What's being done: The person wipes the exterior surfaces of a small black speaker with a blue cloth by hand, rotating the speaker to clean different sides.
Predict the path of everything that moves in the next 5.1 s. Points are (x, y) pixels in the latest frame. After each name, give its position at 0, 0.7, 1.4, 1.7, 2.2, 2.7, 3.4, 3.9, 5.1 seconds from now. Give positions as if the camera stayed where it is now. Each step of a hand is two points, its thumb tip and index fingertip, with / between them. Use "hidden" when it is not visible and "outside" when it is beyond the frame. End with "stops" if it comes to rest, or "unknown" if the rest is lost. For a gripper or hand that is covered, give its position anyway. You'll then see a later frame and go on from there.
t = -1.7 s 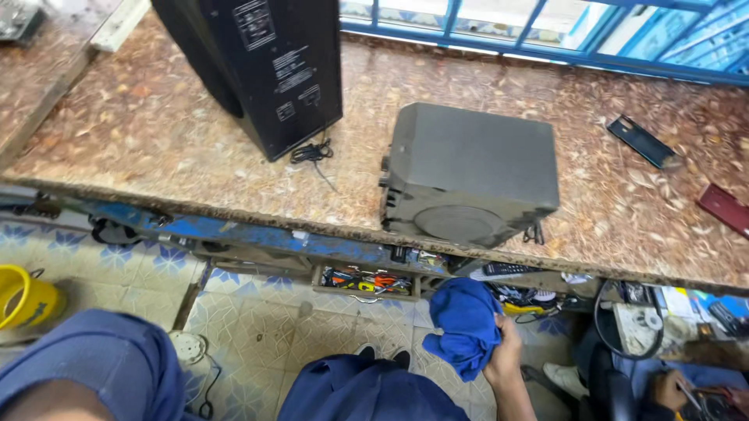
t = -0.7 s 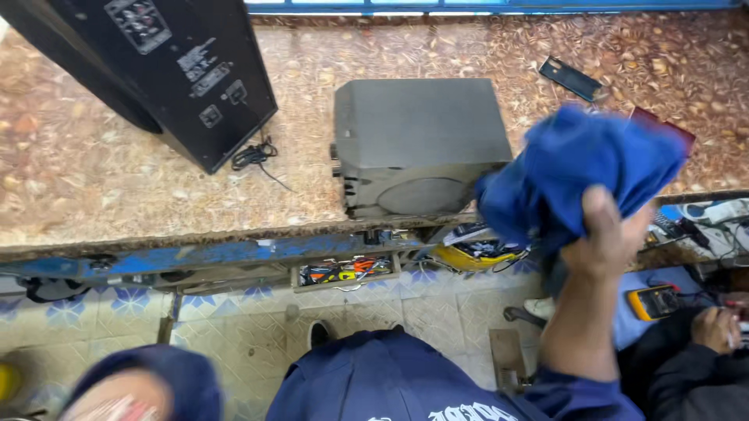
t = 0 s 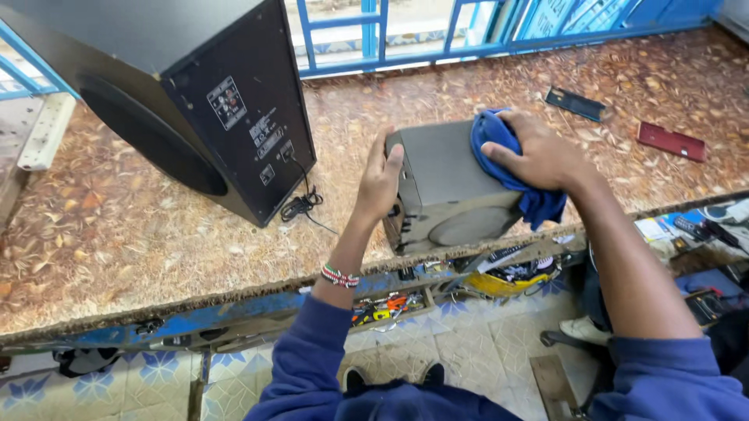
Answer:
blue cloth: (510, 167) (481, 158) (455, 163) (436, 164) (435, 166) (432, 165) (434, 164) (425, 170) (514, 179)
left hand: (403, 141)/(392, 122) (393, 146)/(388, 121) (384, 140)/(383, 125) (379, 146)/(383, 142) (390, 151)/(390, 142) (391, 167)/(389, 148) (380, 172)/(377, 155) (414, 196)/(397, 177) (408, 199)/(380, 159)
right hand: (485, 147)/(497, 115) (459, 155)/(447, 120) (407, 177)/(403, 125) (408, 224)/(388, 124) (402, 221)/(384, 134) (397, 209)/(383, 158) (392, 200)/(384, 145) (373, 191)/(381, 126) (510, 178)/(511, 146)

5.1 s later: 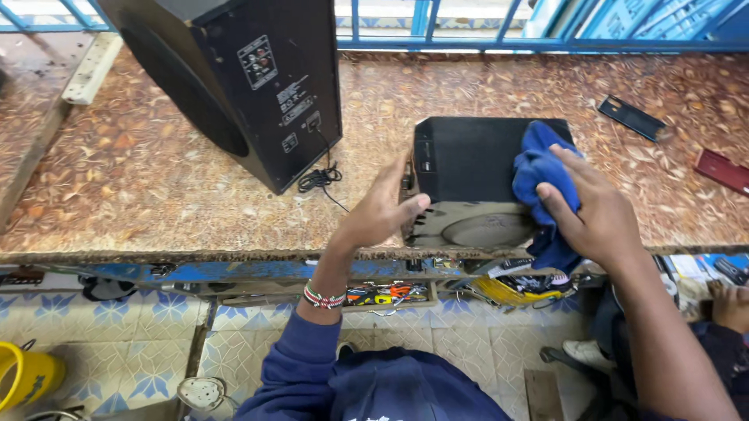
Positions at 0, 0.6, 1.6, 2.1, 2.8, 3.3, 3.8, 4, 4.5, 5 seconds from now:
small black speaker: (489, 179) (479, 177) (491, 159) (503, 156) stops
blue cloth: (547, 189) (537, 185) (502, 177) (480, 238) (563, 272) (544, 201) (483, 221) (553, 199) (465, 229) (452, 243)
left hand: (427, 193)/(406, 146) (462, 115)/(441, 116) (448, 107)/(449, 102) (447, 115)/(459, 106) (448, 117)/(463, 106) (473, 131)/(473, 109) (473, 132)/(476, 115) (473, 132)/(478, 116) (463, 126)/(477, 117) (466, 127)/(474, 119)
right hand: (542, 188)/(549, 154) (531, 167)/(555, 139) (459, 175)/(465, 146) (476, 228)/(465, 235) (619, 226)/(594, 215) (590, 163)/(594, 174) (477, 206)/(491, 206) (557, 182)/(564, 183) (454, 214)/(474, 208) (443, 233)/(457, 226)

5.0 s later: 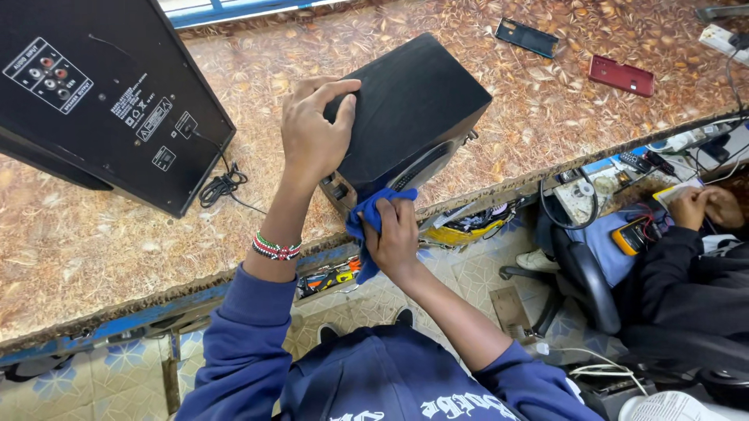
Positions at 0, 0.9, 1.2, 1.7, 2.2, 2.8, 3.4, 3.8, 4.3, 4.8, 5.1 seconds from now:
blue cloth: (374, 222) (405, 213) (420, 195) (417, 201) (454, 180) (421, 198) (451, 182) (450, 184) (443, 185) (441, 197) (436, 190)
left hand: (350, 97)/(357, 85) (354, 105)/(364, 86) (362, 108)/(366, 88) (365, 107)/(368, 87) (369, 107)/(370, 88) (366, 108)/(364, 85) (360, 106)/(366, 88) stops
right hand: (362, 214)/(376, 203) (383, 223)/(391, 203) (430, 189)/(423, 172) (417, 202)/(400, 190) (474, 160)/(472, 138) (427, 192)/(414, 176) (468, 162)/(470, 138) (471, 163)/(473, 138) (441, 188)/(440, 162) (449, 172)/(454, 150) (437, 179)/(449, 156)

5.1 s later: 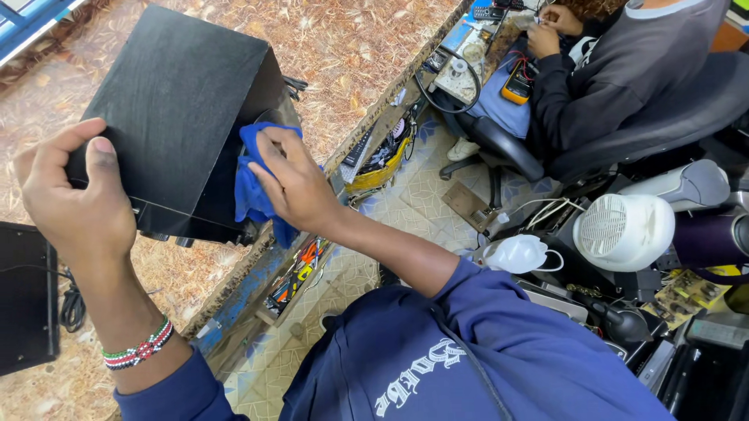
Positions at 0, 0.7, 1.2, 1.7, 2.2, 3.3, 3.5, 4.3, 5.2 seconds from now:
blue cloth: (262, 178) (270, 190) (272, 208) (274, 203) (273, 212) (290, 223) (299, 219) (280, 228) (262, 200)
right hand: (253, 168)/(251, 136) (238, 208)/(236, 178) (248, 230)/(241, 208) (244, 220)/(239, 192) (251, 240)/(243, 213) (273, 238)/(263, 229) (279, 238)/(273, 218) (259, 247)/(253, 224) (222, 243)/(236, 191)

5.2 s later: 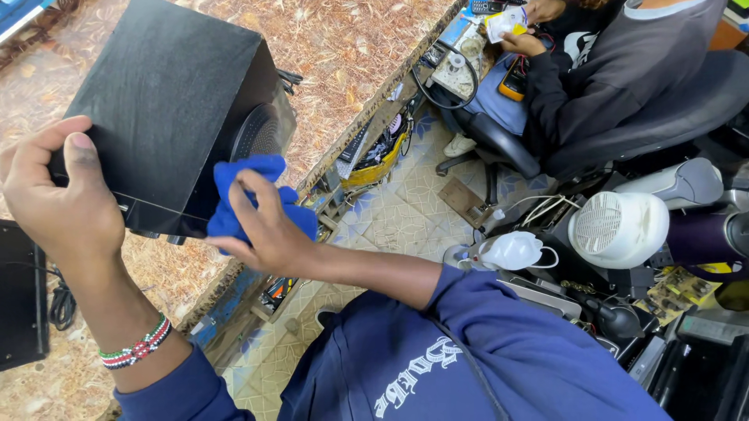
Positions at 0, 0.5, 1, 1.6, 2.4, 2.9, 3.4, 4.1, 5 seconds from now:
blue cloth: (254, 201) (267, 222) (273, 224) (279, 248) (345, 265) (349, 250) (248, 205) (269, 230) (259, 208)
right hand: (212, 245)/(226, 192) (260, 246)/(232, 228) (261, 258)/(250, 226) (281, 245)/(258, 228) (348, 223)/(322, 224) (340, 187)/(328, 182) (207, 268)/(242, 203) (270, 250)/(268, 236) (245, 242)/(245, 216)

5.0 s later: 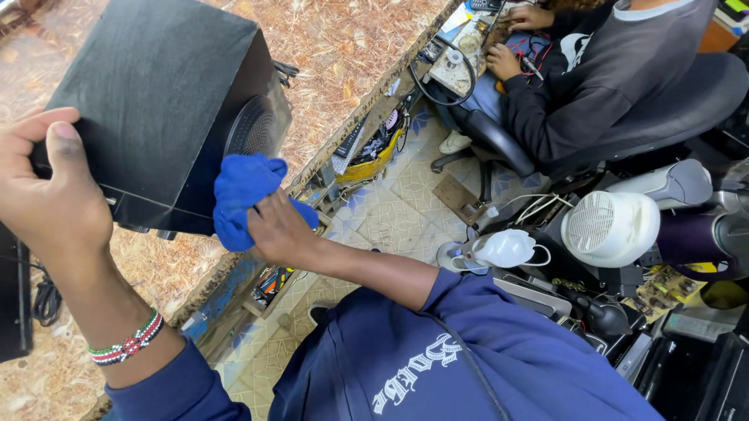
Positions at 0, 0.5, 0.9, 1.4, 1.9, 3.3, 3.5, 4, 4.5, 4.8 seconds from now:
small black speaker: (164, 113) (164, 113) (161, 114) (163, 110) (167, 120) (161, 120) (165, 123) (155, 125) stops
blue cloth: (250, 199) (265, 212) (239, 190) (255, 232) (258, 207) (276, 122) (285, 131) (245, 148) (276, 138) (281, 164)
left hand: (58, 129)/(68, 115) (57, 131)/(68, 116) (56, 127)/(70, 115) (53, 122)/(67, 112) (51, 128)/(65, 113) (79, 126)/(66, 124) (79, 126)/(66, 125) (71, 130)/(59, 129) stops
right hand: (236, 233)/(237, 206) (273, 243)/(270, 226) (226, 213)/(223, 202) (256, 259)/(248, 238) (265, 221)/(265, 206) (272, 113)/(255, 98) (290, 122)/(271, 84) (241, 167)/(230, 160) (275, 123)/(259, 96) (279, 149)/(274, 124)

